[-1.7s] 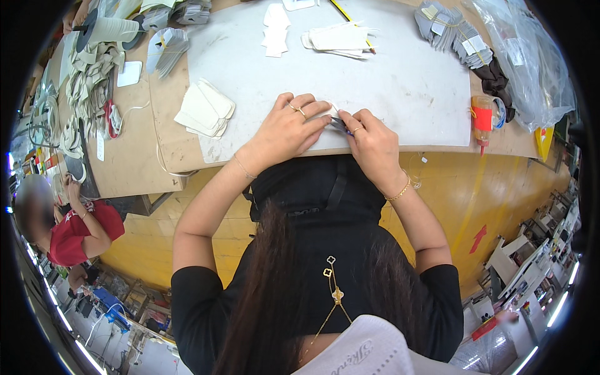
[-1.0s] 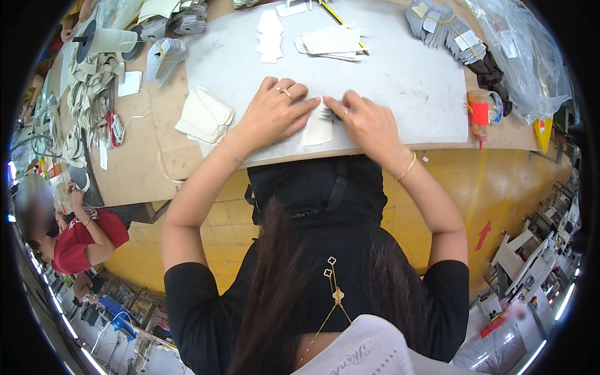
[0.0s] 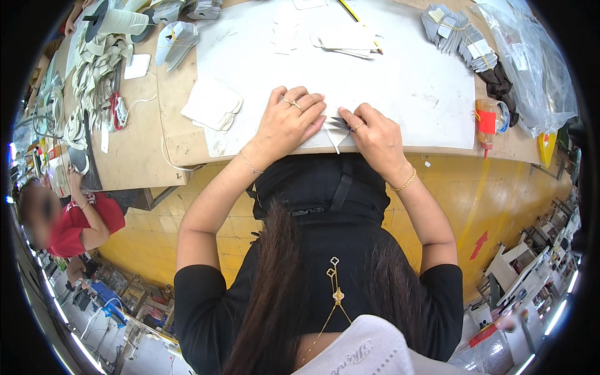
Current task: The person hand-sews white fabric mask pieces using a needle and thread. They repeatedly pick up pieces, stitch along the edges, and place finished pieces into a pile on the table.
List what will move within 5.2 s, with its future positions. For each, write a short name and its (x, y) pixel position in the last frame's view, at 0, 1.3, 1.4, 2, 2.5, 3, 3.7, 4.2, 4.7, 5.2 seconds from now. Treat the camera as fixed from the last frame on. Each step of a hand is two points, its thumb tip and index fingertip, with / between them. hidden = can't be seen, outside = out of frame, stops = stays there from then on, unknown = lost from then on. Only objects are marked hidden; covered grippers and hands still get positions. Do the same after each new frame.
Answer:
small dark thread snips: (341, 124) (367, 138) (365, 139) (397, 125) (441, 103) (399, 74) (346, 77) (350, 87) (331, 88) (316, 84)
white fabric piece: (336, 132) (333, 132) (334, 134) (345, 100) (346, 38) stops
white fabric piece: (206, 106) (206, 106) (206, 106) (206, 106) (206, 106) (199, 114) (297, 119) (308, 124) (303, 111) (307, 114)
thin white tape strip: hidden hidden hidden (386, 145) (405, 134) (376, 128) (354, 148) (320, 115) (334, 123) (331, 119)
left hand: (319, 117)/(323, 104) (324, 120)/(318, 110) (324, 124)/(318, 117) (337, 90)/(327, 83) (218, 86)/(199, 72) (205, 96)/(208, 100) (307, 102)/(282, 84) (319, 113)/(324, 114) (302, 126)/(299, 107) (302, 125)/(299, 107)
right hand: (352, 125)/(344, 111) (363, 142)/(369, 126) (362, 142)/(367, 126) (387, 120)/(389, 110) (430, 101)/(432, 85) (385, 86)/(382, 56) (335, 90)/(327, 67) (306, 97)/(306, 76) (311, 95)/(311, 95) (298, 92)/(303, 99)

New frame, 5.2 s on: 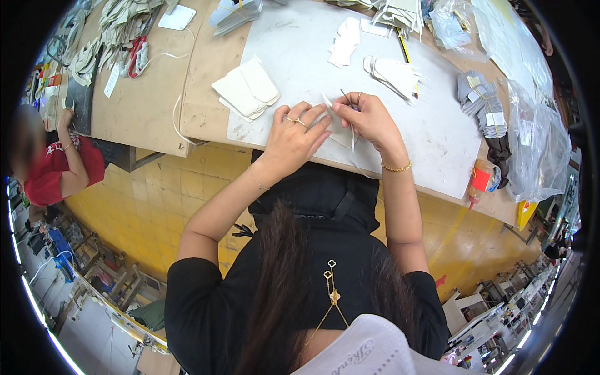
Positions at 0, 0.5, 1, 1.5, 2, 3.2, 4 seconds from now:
small dark thread snips: (351, 103) (348, 101) (364, 119) (370, 135) (375, 129) (382, 134) (379, 135)
white fabric piece: (339, 128) (339, 129) (340, 128) (341, 128) (343, 136) (361, 129) (356, 128)
thin white tape strip: (353, 139) (352, 141) (363, 154) (366, 166) (374, 166) (380, 167) (378, 171)
left hand: (323, 135)/(328, 118) (325, 135)/(328, 119) (322, 133)/(325, 119) (320, 132)/(335, 108) (334, 142)/(337, 124) (343, 126)/(355, 116) (348, 120)/(358, 107)
right hand: (333, 105)/(333, 112) (334, 103)/(344, 115) (347, 118)/(356, 130) (354, 133)/(363, 146) (365, 131)/(380, 134) (387, 133)/(377, 116) (382, 133)/(378, 116)

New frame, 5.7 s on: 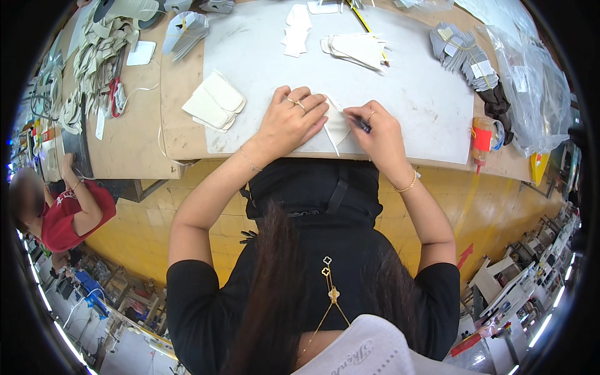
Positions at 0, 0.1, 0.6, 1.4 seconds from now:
small dark thread snips: (360, 123) (366, 122) (356, 134) (368, 133)
left hand: (322, 119)/(325, 106) (321, 119)/(325, 106) (320, 114)/(328, 98) (319, 115)/(331, 95)
right hand: (353, 122)/(348, 111) (352, 120)/(348, 109) (363, 134)/(351, 110) (357, 126)/(356, 114)

